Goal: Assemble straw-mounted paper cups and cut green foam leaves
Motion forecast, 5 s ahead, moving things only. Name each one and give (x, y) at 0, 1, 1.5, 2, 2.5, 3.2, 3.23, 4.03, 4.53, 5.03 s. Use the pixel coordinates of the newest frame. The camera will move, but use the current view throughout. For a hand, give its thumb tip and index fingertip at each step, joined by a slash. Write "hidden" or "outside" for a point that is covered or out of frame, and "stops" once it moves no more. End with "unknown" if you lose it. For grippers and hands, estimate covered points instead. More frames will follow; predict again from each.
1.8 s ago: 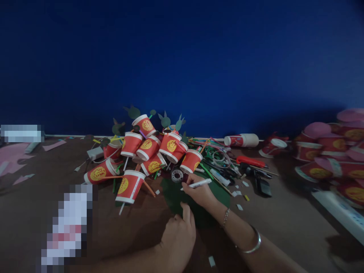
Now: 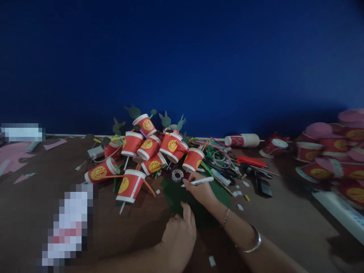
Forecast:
white marker pen: (199, 182) (198, 182) (203, 180) (213, 182) (222, 176) (247, 166) (250, 165) (220, 181) (211, 184) hidden
red paper cup with straw: (193, 159) (193, 159) (195, 159) (198, 161) (207, 169) stops
left hand: (182, 222)/(186, 209) (182, 221)/(187, 208) (182, 222)/(187, 208) (181, 221)/(186, 207) (182, 208)/(187, 204) (190, 177)/(192, 178) (190, 178)/(191, 178) (194, 196)/(201, 193) (189, 190)/(195, 179) (190, 186)/(192, 186)
right hand: (185, 180)/(190, 186) (183, 181)/(188, 186) (185, 177)/(190, 184) (193, 173)/(198, 180) (209, 165)/(211, 177) (238, 150)/(222, 151) (239, 149)/(223, 151) (217, 174)/(214, 169) (211, 181)/(204, 175) unknown

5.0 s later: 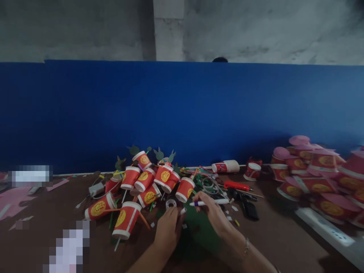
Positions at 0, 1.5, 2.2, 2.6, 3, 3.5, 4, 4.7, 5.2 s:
dark green foam piece: (185, 216) (187, 218) (190, 221) (187, 220) (174, 189) (167, 187) (160, 186) (149, 193) (159, 191)
left hand: (182, 213)/(184, 215) (188, 231)/(188, 215) (183, 243)/(187, 215) (173, 221)/(168, 200) (175, 201)/(177, 201) (169, 200)/(170, 208) (169, 197)/(170, 199) (167, 197)/(168, 198) (174, 198)/(177, 207)

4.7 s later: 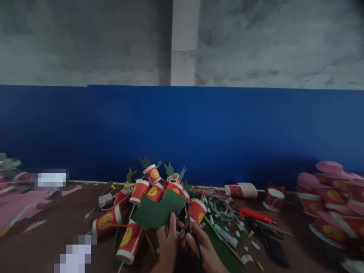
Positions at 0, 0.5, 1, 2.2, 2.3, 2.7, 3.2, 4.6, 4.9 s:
dark green foam piece: (159, 210) (167, 210) (167, 211) (167, 203) (167, 203) (171, 202) (171, 200) (177, 202) (176, 202)
black-handled scissors: (189, 228) (195, 234) (196, 233) (194, 231) (193, 231) (195, 230) (191, 238) stops
left hand: (175, 218)/(176, 219) (183, 220)/(186, 232) (184, 221)/(187, 233) (177, 215)/(178, 236) (175, 214)/(177, 235) (177, 216)/(178, 231) (166, 212)/(166, 210) (171, 212)/(176, 218) (171, 212)/(176, 218)
right hand: (187, 235)/(184, 233) (188, 239)/(189, 239) (189, 238)/(190, 238) (186, 238)/(190, 241) (185, 238)/(189, 241) (187, 237)/(190, 239) (183, 248)/(187, 251) (185, 244)/(179, 238) (185, 244)/(179, 239)

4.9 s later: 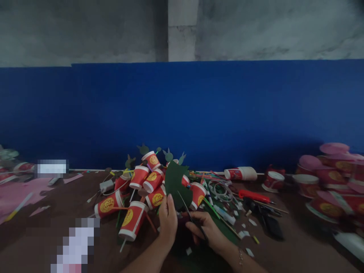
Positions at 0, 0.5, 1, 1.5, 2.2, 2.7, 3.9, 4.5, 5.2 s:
dark green foam piece: (176, 186) (178, 186) (184, 190) (187, 190) (185, 196) (186, 198) (188, 205) (191, 200) (192, 199)
left hand: (171, 195)/(176, 200) (173, 196)/(177, 203) (177, 197)/(180, 207) (180, 200)/(181, 213) (179, 198)/(177, 209) (181, 200)/(180, 211) (182, 202)/(184, 201) (178, 199)/(179, 199) (181, 201)/(183, 197)
right hand: (185, 223)/(179, 219) (186, 223)/(182, 222) (186, 223)/(187, 228) (186, 222)/(188, 225) (186, 228)/(186, 228) (195, 231)/(191, 225) (189, 224)/(191, 228) (187, 222)/(194, 230) (190, 221)/(194, 225)

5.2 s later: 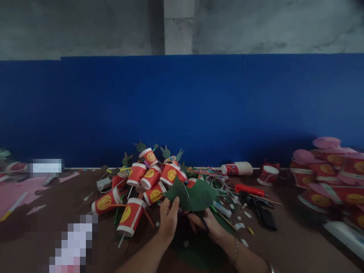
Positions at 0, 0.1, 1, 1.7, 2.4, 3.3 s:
dark green foam piece: (189, 195) (189, 195) (189, 195) (185, 195) (174, 194) (162, 197)
black-handled scissors: (194, 212) (194, 211) (194, 211) (194, 210) (210, 198) (190, 213)
left hand: (179, 197)/(181, 193) (179, 197)/(181, 193) (183, 199)/(184, 197) (181, 198)/(181, 203) (165, 196)/(164, 196) (177, 196)/(179, 199)
right hand: (187, 216)/(192, 220) (187, 216)/(191, 219) (185, 215)/(190, 219) (184, 214)/(188, 215) (204, 196)/(201, 204) (182, 222)/(185, 224)

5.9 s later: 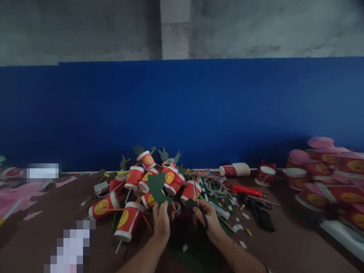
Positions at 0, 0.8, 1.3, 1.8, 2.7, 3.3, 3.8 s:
dark green foam piece: (159, 189) (169, 200) (174, 200) (179, 200) stops
black-handled scissors: (198, 205) (193, 211) (195, 215) stops
left hand: (169, 199)/(173, 209) (183, 203)/(182, 215) unknown
right hand: (191, 206)/(193, 212) (185, 217)/(184, 216) (188, 222)/(183, 213) (184, 227)/(181, 217) (185, 220)/(184, 220) (185, 221)/(184, 220) (184, 223)/(185, 222)

